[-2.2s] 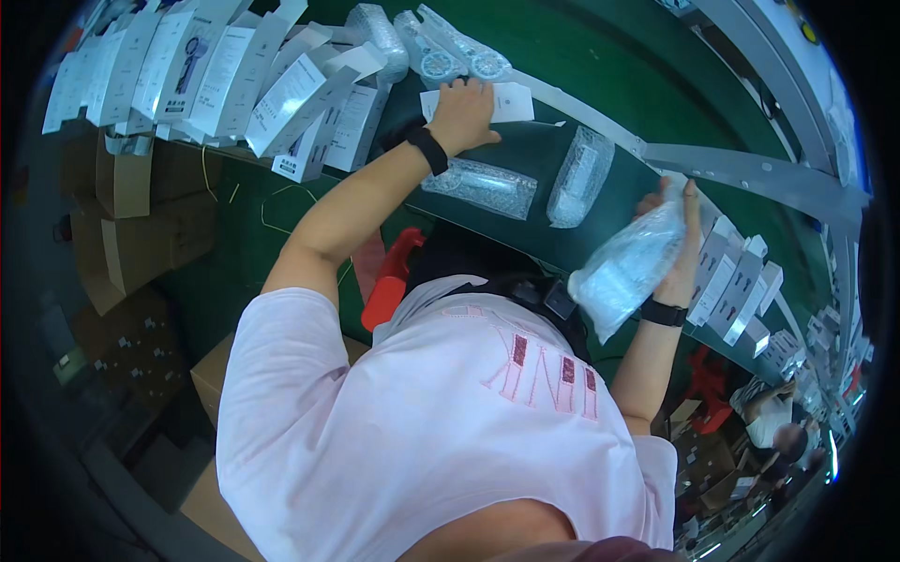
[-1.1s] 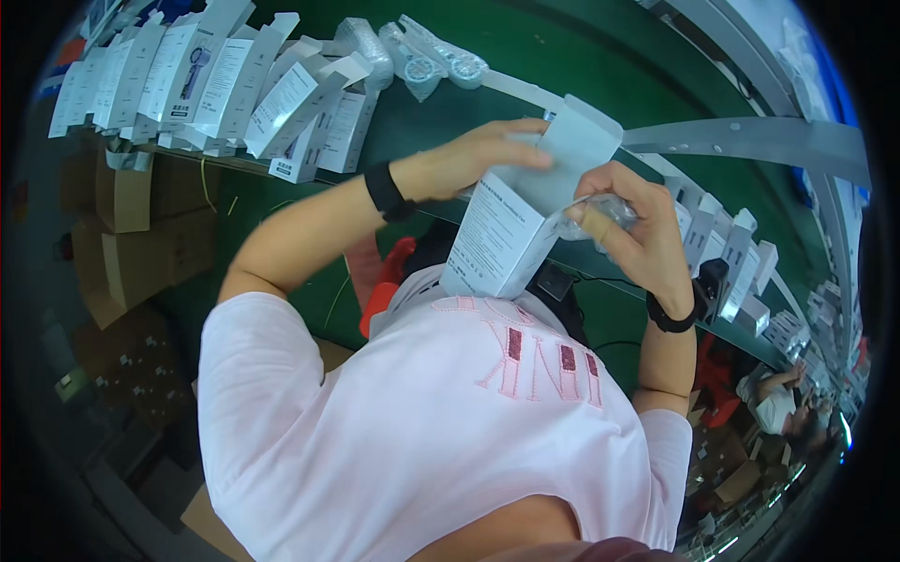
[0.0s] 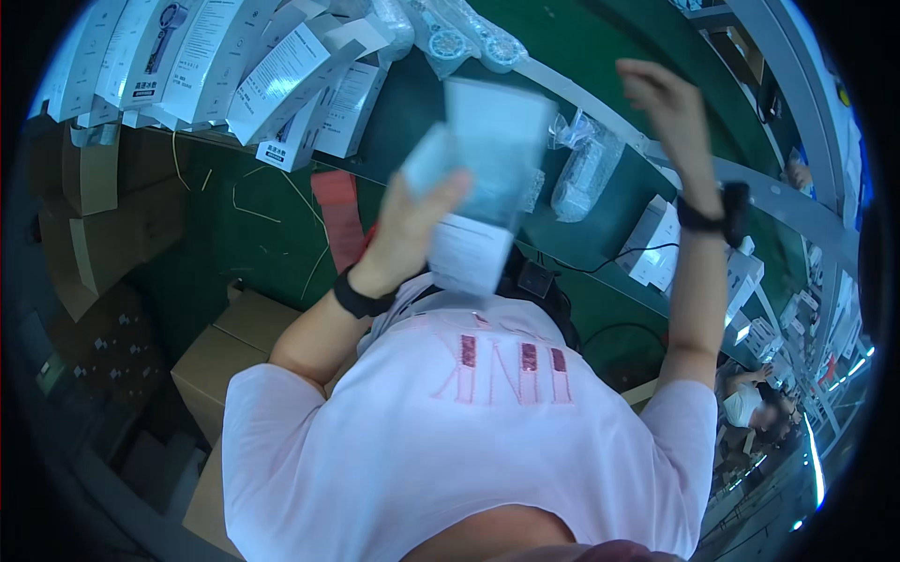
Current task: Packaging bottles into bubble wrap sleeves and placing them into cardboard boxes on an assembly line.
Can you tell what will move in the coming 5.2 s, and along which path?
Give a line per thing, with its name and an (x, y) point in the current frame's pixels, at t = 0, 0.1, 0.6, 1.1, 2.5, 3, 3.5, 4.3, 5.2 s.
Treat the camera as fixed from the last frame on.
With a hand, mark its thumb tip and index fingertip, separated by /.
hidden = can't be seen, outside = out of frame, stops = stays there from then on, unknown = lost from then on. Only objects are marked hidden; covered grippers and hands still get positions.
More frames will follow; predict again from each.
white product box: (475, 211) (431, 180) (542, 213) (593, 281) (612, 314) (614, 319) (687, 375) hidden hidden
bubble-wrapped handheld fan: (485, 171) (434, 146) (579, 152) hidden hidden hidden hidden hidden hidden
small clear accessory bag: (570, 132) (567, 129) (698, 95) (686, 232) hidden hidden hidden hidden hidden
bubble-wrapped handheld fan: hidden hidden hidden hidden hidden hidden hidden (750, 176) (794, 278)
left hand: (468, 174)/(481, 144) (407, 138)/(421, 112) (550, 104)/(582, 132) (658, 201)/(655, 229) (620, 307)/(649, 277) (618, 315)/(660, 255) (669, 379)/(711, 338) (654, 272)/(647, 247) (699, 329)/(713, 277)
right hand: (624, 84)/(621, 70) (574, 118)/(581, 109) (753, 111)/(746, 46) (723, 278)/(723, 266) (654, 331)/(682, 274) (657, 336)/(663, 300) (671, 390)/(715, 361) (767, 270)/(790, 277) (786, 285)/(803, 264)

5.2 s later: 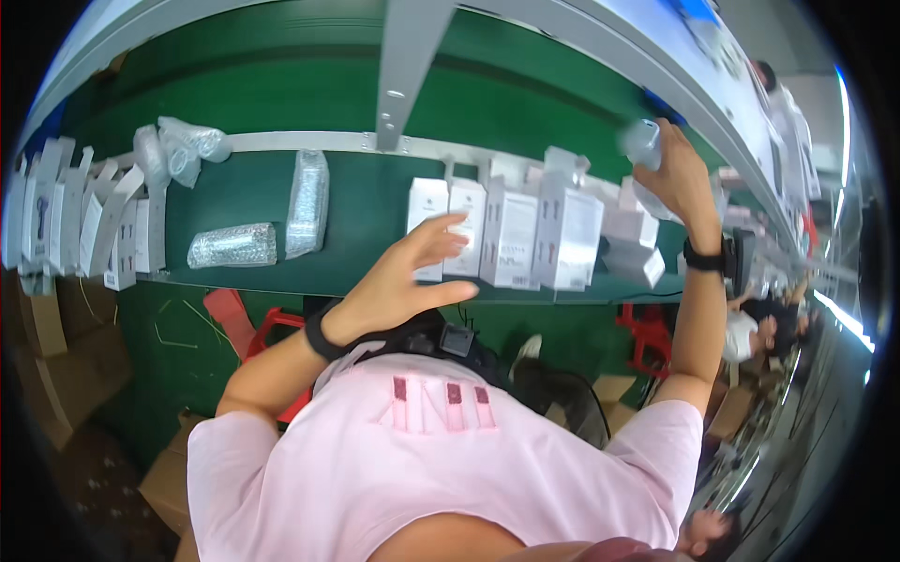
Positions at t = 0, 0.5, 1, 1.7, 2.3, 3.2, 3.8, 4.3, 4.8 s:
bubble-wrapped handheld fan: (644, 146) (580, 288) (508, 361) (519, 317) (612, 211) (204, 312) (405, 336) (346, 339) (344, 287)
white product box: (426, 208) (426, 208) (426, 208) (404, 231) (440, 269) (337, 333) (341, 335) (330, 339) (335, 309)
left hand: (467, 294)/(463, 218) (538, 362)/(555, 275) (476, 367)/(487, 335) (394, 194)/(414, 203) (429, 325)/(395, 247) (350, 299)/(396, 286) (358, 353)/(389, 283) (317, 316)/(362, 260) (304, 274)/(346, 236)
right hand: (646, 166)/(656, 124) (613, 342)/(702, 307) (574, 375)/(545, 291) (560, 271)/(551, 262) (731, 216)/(718, 189) (326, 455)/(390, 353) (584, 248)/(549, 218) (608, 318)/(563, 279) (354, 317)/(354, 251)

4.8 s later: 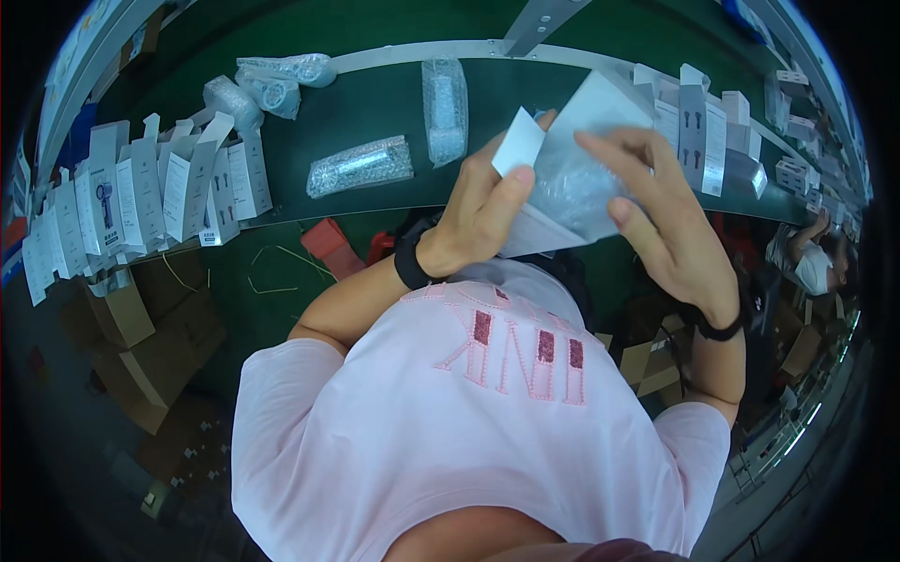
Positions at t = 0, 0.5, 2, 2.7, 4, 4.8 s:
bubble-wrapped handheld fan: (574, 183) (418, 142) hidden hidden hidden hidden
white product box: (551, 208) (418, 159) (373, 253) (484, 220) (799, 242) hidden
small clear accessory bag: (544, 125) (542, 124) (458, 146) hidden hidden hidden
left hand: (528, 172)/(542, 135) (362, 150)/(377, 118) (464, 176)/(465, 122) (527, 199)/(539, 136) (725, 160)/(672, 76) (680, 177)/(654, 86)
right hand: (605, 209)/(600, 145) (547, 127)/(552, 118) (577, 162)/(526, 127) (576, 216)/(565, 177) (763, 241)/(786, 231) (753, 211)/(781, 233)

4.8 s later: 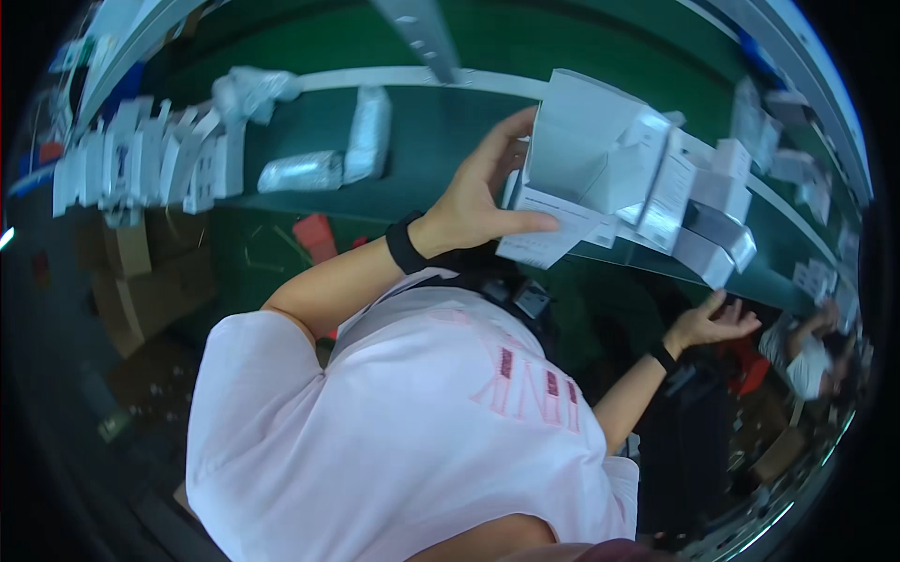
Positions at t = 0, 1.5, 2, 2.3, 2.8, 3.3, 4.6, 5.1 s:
white product box: (570, 183) (142, 191) (200, 188) (165, 193) (141, 232) (186, 238) (162, 250) (190, 249)
bubble-wrapped handheld fan: (368, 133) (133, 163) (117, 175) (124, 179) (136, 177) (233, 234) hidden hidden
left hand: (550, 215)/(529, 103) (205, 144)/(223, 130) (243, 156)/(270, 133) (220, 134)/(253, 112) (221, 175)/(257, 173) (233, 204)/(265, 183) (245, 250)/(258, 208) (280, 235)/(309, 192)
right hand: (721, 286)/(756, 319) (163, 152)/(156, 146) (151, 211)/(112, 201) (152, 154)/(174, 94) (84, 160)/(109, 110) (248, 246)/(246, 218) (251, 211)/(296, 162) (309, 234)/(316, 200)

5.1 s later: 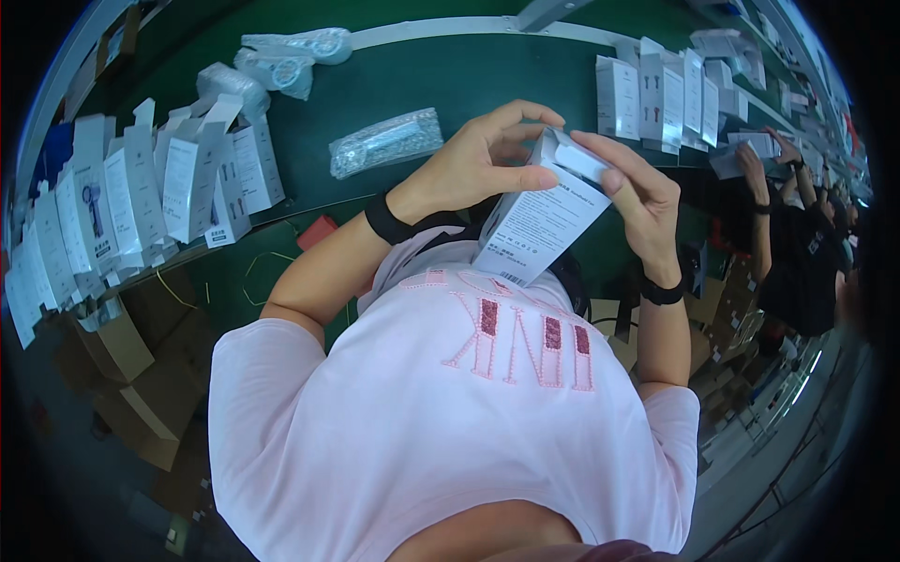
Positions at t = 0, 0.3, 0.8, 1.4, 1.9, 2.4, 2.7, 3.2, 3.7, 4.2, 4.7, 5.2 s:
white product box: (543, 211) (662, 205) (775, 199) (746, 139) (779, 145) hidden hidden hidden hidden hidden hidden hidden
bubble-wrapped handheld fan: (385, 142) (385, 142) (385, 142) (385, 142) (385, 142) (385, 142) (385, 142) (385, 142) (439, 120) (545, 120) (547, 101) (586, 52)
white product box: hidden hidden hidden (729, 46) (713, 42) (713, 79) (544, 107) (488, 103) (488, 103) (488, 103) (488, 103) (486, 128)
left hand: (552, 183)/(561, 132) (628, 178)/(637, 140) (732, 190)/(742, 163) (706, 65)/(681, 24) (727, 123)/(686, 68) (701, 114)/(682, 40) (518, 63)/(537, 72) (392, 163)/(393, 121) (423, 194)/(434, 129) (511, 169)/(505, 105) (500, 155)/(490, 89) (484, 74)/(459, 85)
right hand: (606, 172)/(591, 137) (657, 182)/(649, 156) (730, 214)/(738, 158) (722, 143)/(746, 149) (710, 45)/(709, 46) (725, 115)/(729, 100) (621, 102)/(614, 68) (495, 101)/(494, 71) (506, 143)/(492, 110) (585, 154)/(556, 99) (590, 156)/(621, 79) (630, 21)/(618, 13)

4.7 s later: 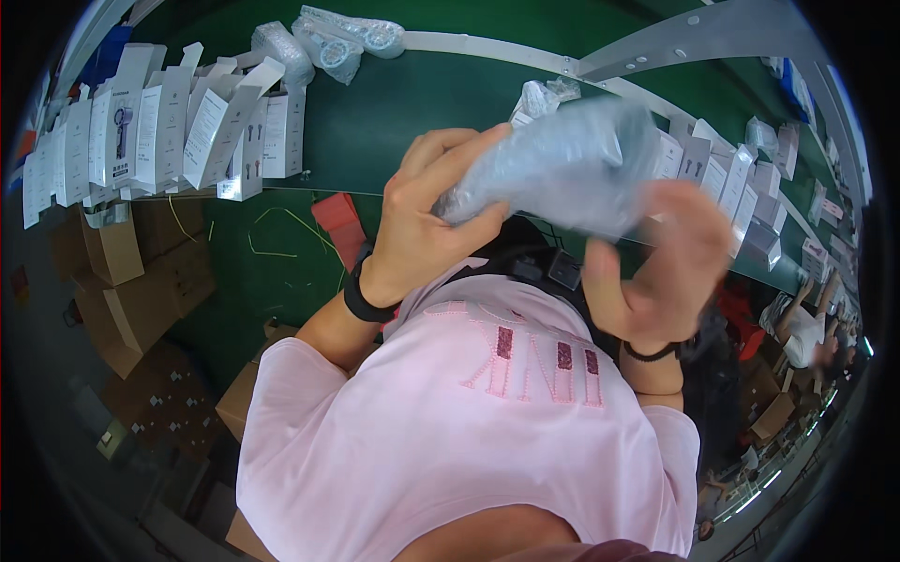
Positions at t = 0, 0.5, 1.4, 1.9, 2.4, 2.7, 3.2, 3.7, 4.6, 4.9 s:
bubble-wrapped handheld fan: (555, 169) (634, 119) (535, 110) (479, 152) (349, 140) (397, 118) hidden hidden hidden hidden
white product box: (532, 107) (513, 162) (470, 215) (476, 174) (351, 174) (405, 181) (454, 237) (482, 236) (654, 290) (786, 295)
small clear accessory bag: (564, 90) (564, 90) (564, 90) (564, 90) (485, 93) (491, 18) hidden hidden hidden hidden
left hand: (494, 207)/(502, 138) (527, 108)/(501, 111) (472, 144)/(485, 157) (448, 148)/(461, 124) (309, 150)/(331, 135) (341, 115)/(394, 106) (433, 135)/(494, 146) (477, 226)/(494, 143) (661, 291)/(687, 216) (731, 249)/(716, 179)
right hand: (577, 242)/(628, 177) (691, 100)/(682, 87) (575, 25)/(562, 27) (516, 152)/(500, 134) (483, 104)/(473, 88) outside (471, 185)/(480, 187) (538, 164)/(540, 124) (673, 295)/(698, 245) (798, 311)/(820, 308)

